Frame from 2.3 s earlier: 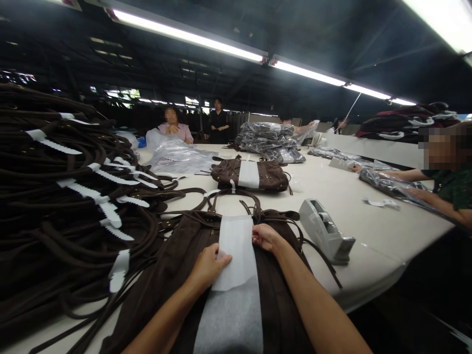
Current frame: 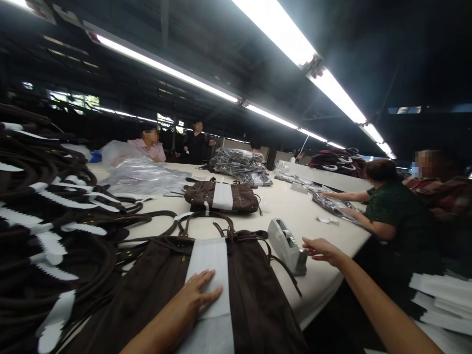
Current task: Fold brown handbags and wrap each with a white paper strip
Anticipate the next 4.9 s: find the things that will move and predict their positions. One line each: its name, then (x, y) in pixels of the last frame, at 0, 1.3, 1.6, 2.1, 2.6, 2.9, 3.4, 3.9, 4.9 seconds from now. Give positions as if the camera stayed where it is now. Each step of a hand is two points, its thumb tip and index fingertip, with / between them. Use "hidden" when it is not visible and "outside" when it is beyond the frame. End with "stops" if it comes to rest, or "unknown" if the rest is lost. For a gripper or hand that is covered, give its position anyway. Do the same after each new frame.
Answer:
white paper strip: (209, 293) (209, 279) (208, 285) (206, 291) (206, 309) (206, 307) (205, 309) stops
piece of clear tape: hidden hidden (300, 243) (309, 260) (259, 293) (221, 290) (218, 305) (216, 316) (221, 313)
left hand: (198, 297)/(218, 289) (199, 294)/(218, 287) (201, 295)/(218, 290) (196, 297)/(216, 290) (197, 302)/(222, 290) (197, 305)/(221, 289) stops
right hand: (302, 237)/(304, 245) (297, 242)/(300, 246) (303, 238)/(305, 244) (307, 261)/(308, 269) (262, 292)/(260, 298) (213, 293)/(217, 309) (213, 305)/(217, 322) (210, 320)/(215, 330) (298, 235)/(302, 238)

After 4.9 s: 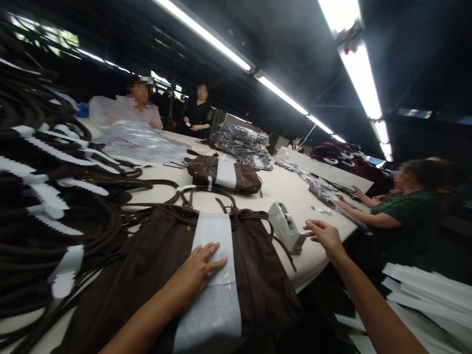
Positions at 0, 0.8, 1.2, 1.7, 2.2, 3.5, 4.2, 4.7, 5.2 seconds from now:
white paper strip: (213, 275) (216, 252) (214, 253) (214, 256) (213, 275) (213, 273) (212, 276) (214, 259) (215, 248)
piece of clear tape: hidden hidden (306, 235) (306, 253) (236, 273) (213, 285) (217, 283) (220, 281) (220, 281)
left hand: (204, 272)/(227, 261) (202, 266)/(225, 261) (202, 265)/(222, 260) (204, 266)/(222, 260) (208, 267)/(225, 254) (205, 272)/(223, 250) (213, 275)/(223, 250) (211, 264)/(218, 248) (205, 258)/(216, 248)
right hand: (306, 220)/(308, 223) (299, 223)/(300, 228) (313, 232)/(311, 239) (308, 251)/(308, 262) (242, 273)/(237, 277) (210, 283)/(210, 295) unknown

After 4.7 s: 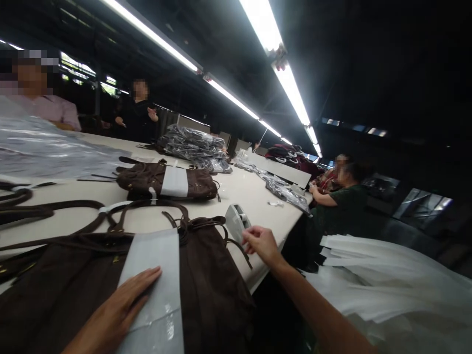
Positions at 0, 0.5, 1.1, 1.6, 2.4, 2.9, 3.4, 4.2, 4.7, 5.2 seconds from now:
white paper strip: (153, 290) (152, 277) (150, 284) (152, 307) (159, 297) (162, 297) (159, 302) (150, 281) stops
piece of clear tape: hidden hidden (258, 232) (250, 249) (123, 329) (124, 333) hidden hidden hidden hidden
left hand: (147, 298)/(159, 274) (137, 295)/(155, 275) (137, 295)/(154, 275) (137, 305)/(160, 274) (123, 320)/(157, 277) (122, 322)/(157, 278) (122, 330)/(158, 280) (116, 328)/(158, 284) unknown
right hand: (241, 236)/(242, 241) (251, 225)/(254, 228) (259, 236)/(261, 243) (246, 258)/(247, 263) (128, 317)/(127, 325) (116, 332)/(126, 331) unknown

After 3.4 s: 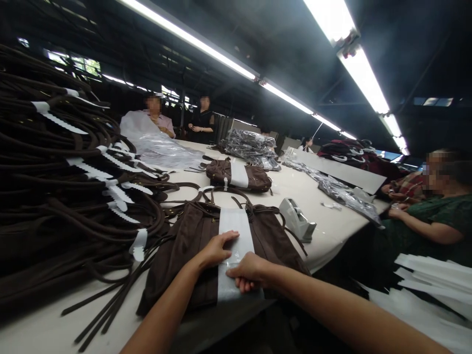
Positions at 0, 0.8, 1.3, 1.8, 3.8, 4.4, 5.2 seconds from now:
brown handbag: (226, 255) (226, 255) (226, 255) (231, 241) (225, 244) (222, 251) (223, 259)
white paper strip: (237, 253) (231, 238) (231, 238) (231, 238) (222, 249) (219, 251) (226, 251)

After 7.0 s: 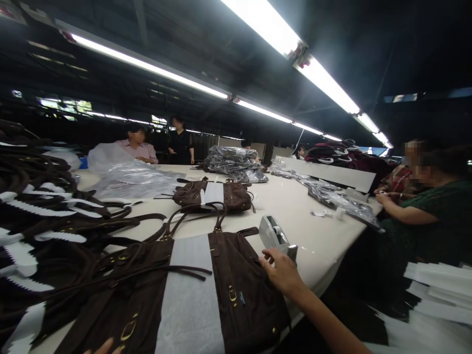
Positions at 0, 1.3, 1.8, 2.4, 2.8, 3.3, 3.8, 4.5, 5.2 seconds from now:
brown handbag: (184, 295) (191, 270) (192, 282) (192, 276) (191, 275) (191, 269) (191, 277) (197, 271) (199, 277)
right hand: (263, 258)/(262, 256) (246, 266)/(242, 259) (245, 260)/(251, 275) (236, 248)/(231, 262) (234, 256)/(237, 248) unknown

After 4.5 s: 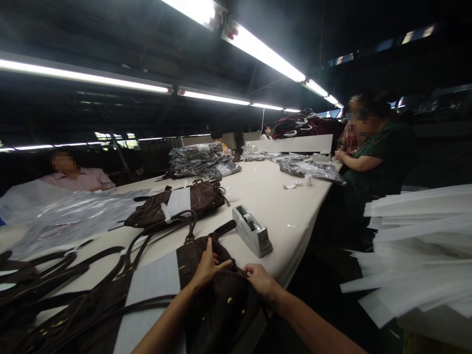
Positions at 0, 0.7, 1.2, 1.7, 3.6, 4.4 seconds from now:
brown handbag: (155, 302) (155, 309) (154, 320) (155, 309) outside (147, 336)
left hand: (229, 259)/(208, 238) (233, 261)/(212, 238) (232, 258)/(214, 239) (224, 250)/(215, 238) outside outside
right hand: (232, 280)/(242, 277) (240, 274)/(244, 298) (230, 275)/(244, 290) (222, 276)/(235, 289) (199, 298)/(200, 283) outside

